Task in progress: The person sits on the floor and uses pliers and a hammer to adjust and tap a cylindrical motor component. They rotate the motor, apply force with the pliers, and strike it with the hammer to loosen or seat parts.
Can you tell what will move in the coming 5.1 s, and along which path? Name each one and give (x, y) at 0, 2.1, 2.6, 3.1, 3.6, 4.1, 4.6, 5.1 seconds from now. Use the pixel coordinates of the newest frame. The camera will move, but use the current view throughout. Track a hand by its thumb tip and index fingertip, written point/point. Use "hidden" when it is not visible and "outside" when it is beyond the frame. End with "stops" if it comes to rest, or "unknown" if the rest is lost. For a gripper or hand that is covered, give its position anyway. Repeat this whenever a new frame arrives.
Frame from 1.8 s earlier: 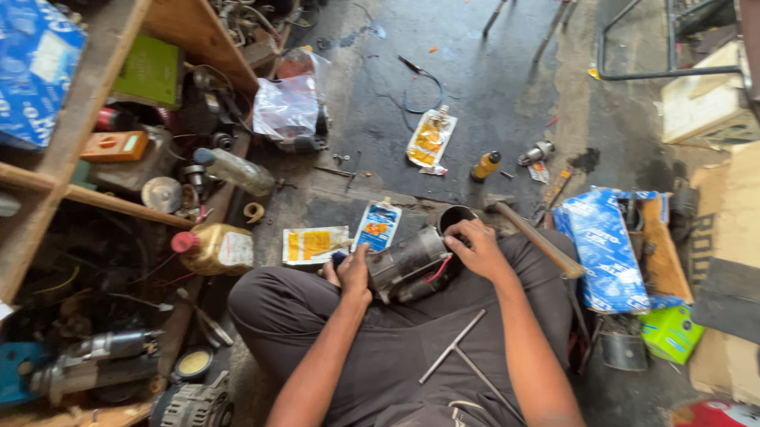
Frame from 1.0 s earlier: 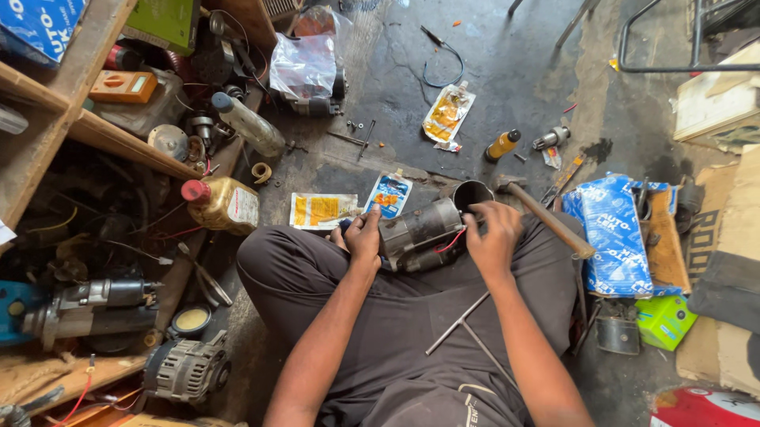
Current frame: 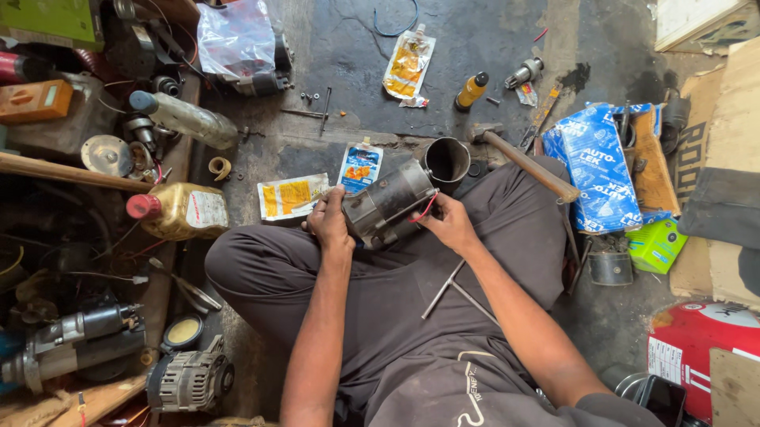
cylindrical starter motor: (387, 204) (393, 193) (388, 194) (389, 192) (395, 192) (401, 187) (401, 180) (392, 190)
blue-handled pliers: hidden hidden (463, 218) (461, 212) (457, 202) (462, 208) (474, 221) (457, 213)
left hand: (338, 187)/(341, 190) (347, 167)/(355, 171) (344, 171)/(350, 174) (346, 170)/(351, 176) (357, 165)/(361, 170) (364, 164)/(368, 168) (413, 195)/(405, 153) (415, 185)/(419, 159)
right hand: (416, 218)/(416, 201) (418, 73)/(395, 6) (472, 261)/(458, 233) (468, 245)/(458, 230) (456, 237)/(454, 227) (464, 246)/(455, 219) (470, 264)/(465, 225) (447, 257)/(441, 228)

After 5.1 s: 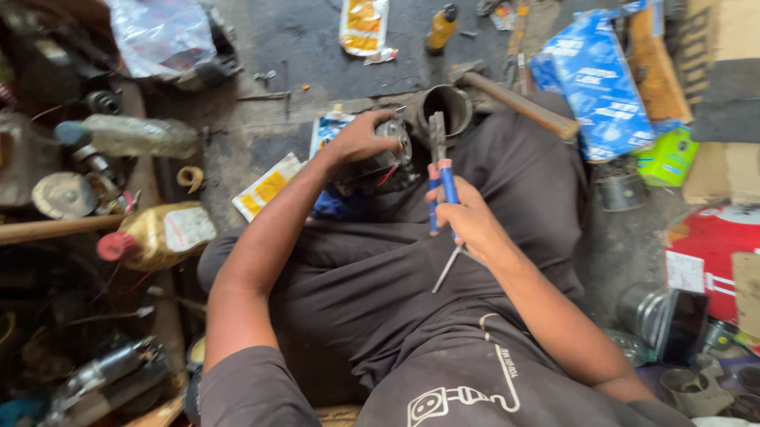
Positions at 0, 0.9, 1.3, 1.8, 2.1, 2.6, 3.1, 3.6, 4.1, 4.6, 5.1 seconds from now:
cylindrical starter motor: (374, 159) (355, 166) (355, 164) (353, 163) (351, 163) (351, 160) (349, 162) (342, 162) (343, 160) (349, 151) (384, 205)
blue-handled pliers: (441, 167) (400, 183) (398, 181) (394, 179) (392, 179) (392, 177) (390, 174) (387, 179) (387, 171) (388, 162) (440, 213)
left hand: (395, 147)/(396, 118) (351, 155)/(365, 136) (349, 154)/(363, 135) (343, 151)/(360, 134) (341, 151)/(358, 134) (340, 150)/(358, 134) (339, 152)/(357, 135) (345, 166)/(358, 154) (345, 184)/(333, 133) (350, 174)/(334, 125) (383, 236)/(366, 172)
right hand: (439, 217)/(429, 187) (414, 220)/(399, 193) (410, 216)/(394, 190) (407, 214)/(391, 190) (404, 213)/(388, 189) (400, 213)/(386, 185) (402, 203)/(386, 183) (399, 206)/(387, 187) (393, 200)/(385, 171) (393, 198)/(383, 165) (454, 253)/(435, 224)

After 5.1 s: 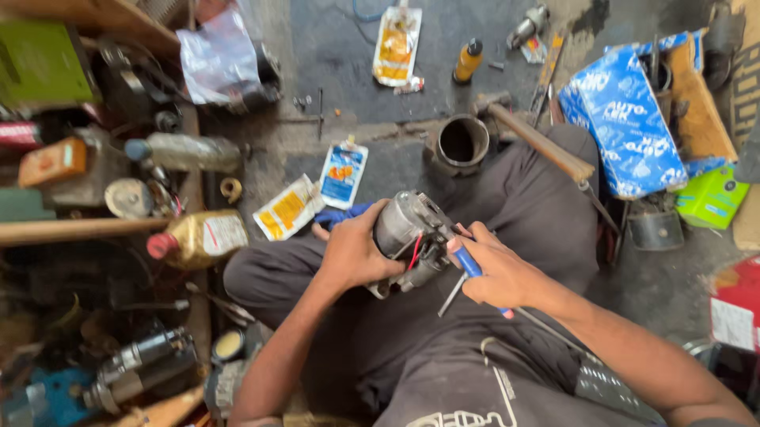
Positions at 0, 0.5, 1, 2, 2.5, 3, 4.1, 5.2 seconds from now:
cylindrical starter motor: (404, 237) (390, 259) (387, 198) (395, 172) stops
blue-handled pliers: (460, 248) (457, 259) (456, 194) (461, 170) (459, 175) (462, 177) (453, 176) (454, 175)
left hand: (400, 269)/(388, 204) (383, 296)/(345, 246) (384, 225)/(356, 192) (386, 193)/(355, 162) (359, 190)/(352, 162) (351, 166)/(356, 161) (344, 160)/(356, 164) (344, 163)/(355, 163)
right hand: (472, 290)/(454, 259) (466, 293)/(456, 272) (468, 226)/(461, 212) (469, 208)/(459, 185) (464, 208)/(454, 184) stops

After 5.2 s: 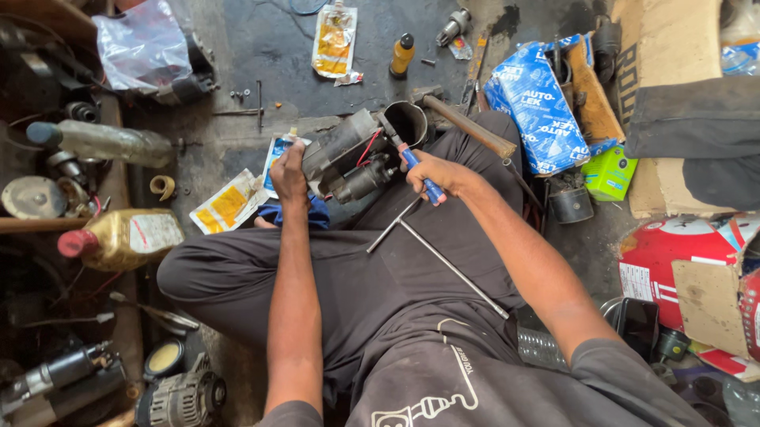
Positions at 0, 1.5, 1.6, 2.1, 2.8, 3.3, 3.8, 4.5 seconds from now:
blue-handled pliers: (406, 154) (409, 156) (409, 156) (409, 156) (409, 156) (411, 161) (413, 159) (416, 168)
wooden-handled hammer: (468, 126) (466, 121) (463, 108) (484, 36) (481, 18) (450, 17) stops
left hand: (296, 146)/(307, 148) (298, 144)/(308, 149) (296, 143)/(307, 149) (300, 146)/(309, 149) (302, 145)/(309, 148) (302, 148)/(310, 150) (306, 148)/(315, 155) (315, 146)/(321, 149)
right hand: (416, 186)/(405, 168) (486, 138)/(509, 107) (490, 122)/(514, 103) outside (449, 53)/(475, 40) (415, 203)/(431, 167) (413, 181)/(421, 155) (430, 203)/(409, 179)

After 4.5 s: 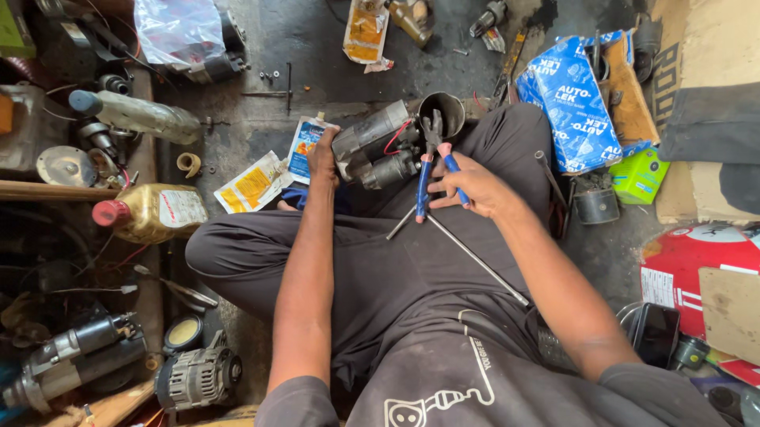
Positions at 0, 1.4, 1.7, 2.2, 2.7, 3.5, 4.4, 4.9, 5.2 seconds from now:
cylindrical starter motor: (373, 142) (398, 153) (401, 154) (403, 151) (424, 156) (398, 172) (388, 156) stops
blue-handled pliers: (436, 154) (463, 148) (463, 150) (480, 148) (477, 165) (435, 190) (432, 172) stops
left hand: (335, 127)/(340, 131) (385, 152)/(370, 133) (399, 168)/(382, 137) (408, 175)/(390, 129) (432, 180)/(410, 125) (406, 198)/(381, 152) (409, 176)/(375, 131) stops
right hand: (447, 191)/(427, 166) (465, 173)/(454, 154) (467, 173)/(454, 153) (493, 179)/(477, 152) (489, 200)/(475, 163) (434, 225)/(424, 194) (442, 196)/(428, 169) stops

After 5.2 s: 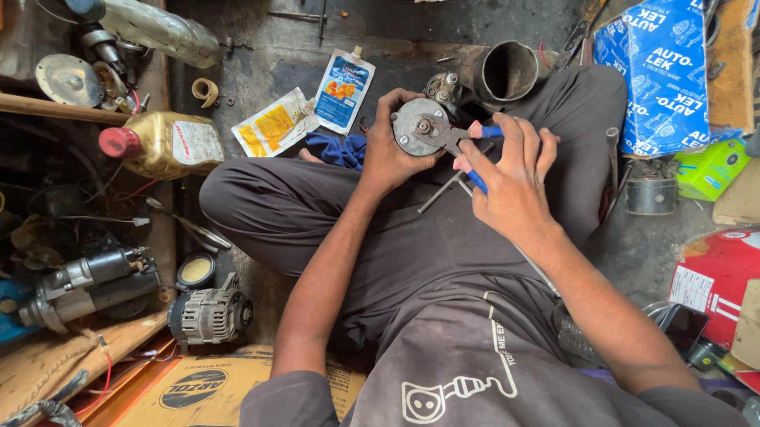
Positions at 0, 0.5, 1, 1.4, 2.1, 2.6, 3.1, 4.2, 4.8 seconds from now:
cylindrical starter motor: (420, 127) (420, 125) (422, 118) (433, 106) (438, 127) (436, 133) (441, 137) (448, 130) (448, 132)
blue-handled pliers: (470, 148) (469, 143) (472, 136) (497, 121) (518, 103) (506, 100) (515, 106) (520, 103) (522, 105)
left hand: (441, 152)/(407, 93) (444, 148)/(407, 91) (435, 158)/(389, 94) (431, 153)/(404, 101) (423, 150)/(414, 116) (429, 149)/(411, 134) (439, 149)/(423, 132) (442, 149)/(414, 127) (443, 151)/(418, 129)
right hand: (480, 182)/(464, 146) (466, 162)/(472, 136) (473, 159)/(483, 120) (510, 165)/(508, 109) (536, 132)/(511, 118) (525, 132)/(503, 120) (533, 135)/(511, 117) (541, 137)/(515, 119) (540, 138)/(516, 118)

